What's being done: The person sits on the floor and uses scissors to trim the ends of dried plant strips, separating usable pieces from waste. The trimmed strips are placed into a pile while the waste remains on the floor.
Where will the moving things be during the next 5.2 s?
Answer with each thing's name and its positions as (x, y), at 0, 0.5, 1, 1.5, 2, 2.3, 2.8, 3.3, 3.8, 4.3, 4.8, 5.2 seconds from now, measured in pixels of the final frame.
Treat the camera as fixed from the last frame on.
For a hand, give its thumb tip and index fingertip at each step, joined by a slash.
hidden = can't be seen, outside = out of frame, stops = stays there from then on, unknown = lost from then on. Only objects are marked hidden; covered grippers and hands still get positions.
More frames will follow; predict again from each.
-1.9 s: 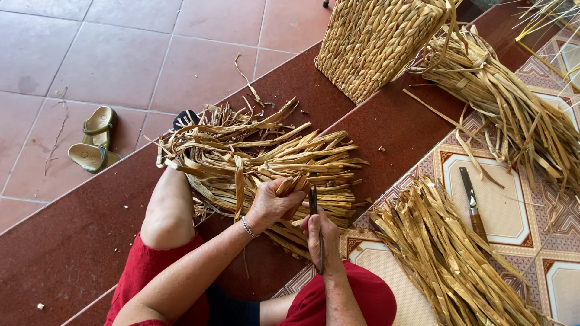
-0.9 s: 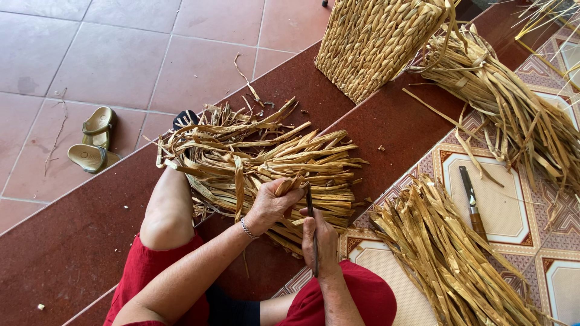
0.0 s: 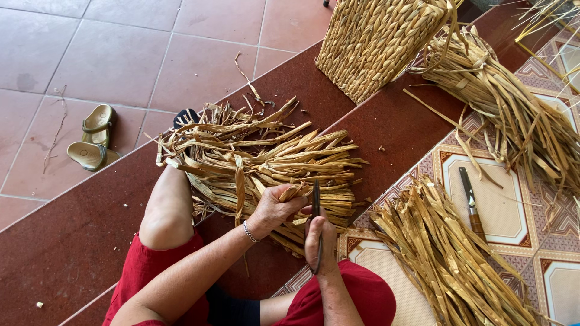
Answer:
dark metal scissors: (316, 217) (314, 220) (314, 222) (312, 224) (312, 223) (315, 218) (376, 218) (376, 219) (345, 211) (327, 217) (320, 216) (319, 216)
small bunch of dried plant strips: (288, 194) (285, 186) (287, 190) (288, 192) (288, 194) (290, 195) (299, 181) (316, 182) (314, 178) (304, 188) (299, 184) (298, 183)
left hand: (305, 199)/(302, 203) (296, 189)/(298, 184) (300, 192)/(301, 193) (302, 194)/(301, 196) (302, 197)/(300, 199) (303, 199)/(300, 202) (314, 186)/(312, 188) (330, 190)/(331, 186) (326, 185)/(320, 184) (318, 192)/(314, 193) (312, 189)/(311, 191) (309, 189)/(309, 192)
right hand: (322, 217)/(305, 209) (312, 220)/(305, 209) (314, 219)/(305, 208) (310, 218)/(303, 207) (312, 221)/(304, 209) (320, 216)/(306, 218) (405, 212)/(369, 201) (403, 213)/(369, 202) (348, 204)/(334, 197) (326, 207)/(319, 202) (321, 212)/(312, 207) (320, 212)/(310, 211)

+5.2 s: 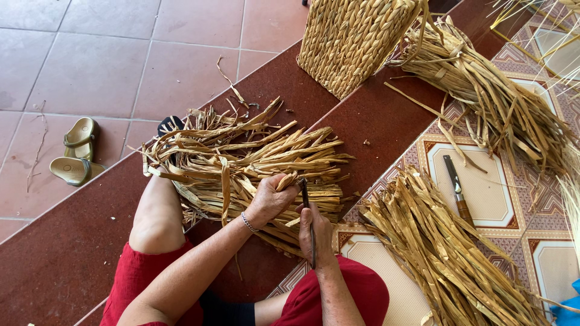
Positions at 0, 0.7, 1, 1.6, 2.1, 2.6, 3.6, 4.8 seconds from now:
dark metal scissors: (308, 214) (310, 213) (311, 212) (362, 210) (356, 212) (329, 211) (317, 215) (313, 214)
small bunch of dried plant strips: (285, 182) (287, 183) (286, 186) (315, 184) (311, 180) (298, 192) (295, 181) (292, 180)
left hand: (297, 187)/(297, 190) (299, 191)/(300, 194) (298, 195)/(299, 195) (317, 195)/(315, 189) (312, 186)/(309, 187) (307, 198)/(300, 197) (309, 187)/(306, 191) (305, 188)/(303, 190)
right hand: (308, 210)/(299, 209) (313, 210)/(299, 206) (315, 209)/(299, 206) (383, 198)/(354, 194) (372, 200)/(347, 195) (332, 201)/(321, 198) (316, 210)/(309, 204) (314, 212)/(307, 202)

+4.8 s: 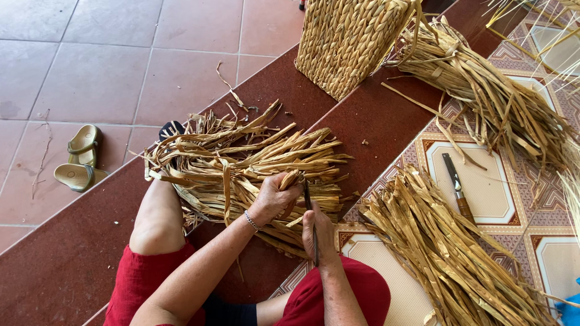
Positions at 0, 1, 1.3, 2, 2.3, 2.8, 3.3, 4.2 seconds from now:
dark metal scissors: (310, 214) (318, 195) stops
small bunch of dried plant strips: (288, 180) (278, 195) (275, 214) (282, 223) (341, 224) (313, 238) (322, 238) (259, 258)
left hand: (301, 188)/(299, 189) (308, 200)/(304, 193) (335, 243)/(334, 229) (349, 293)/(368, 263) (295, 269)/(294, 254) (294, 217)/(308, 226) (313, 223)/(308, 215) (223, 244)/(241, 229)
right hand: (310, 211)/(304, 201) (312, 206)/(331, 190) (309, 206)/(325, 184) (334, 237)/(323, 219) (400, 240)/(388, 242) (410, 318)/(402, 306) outside outside

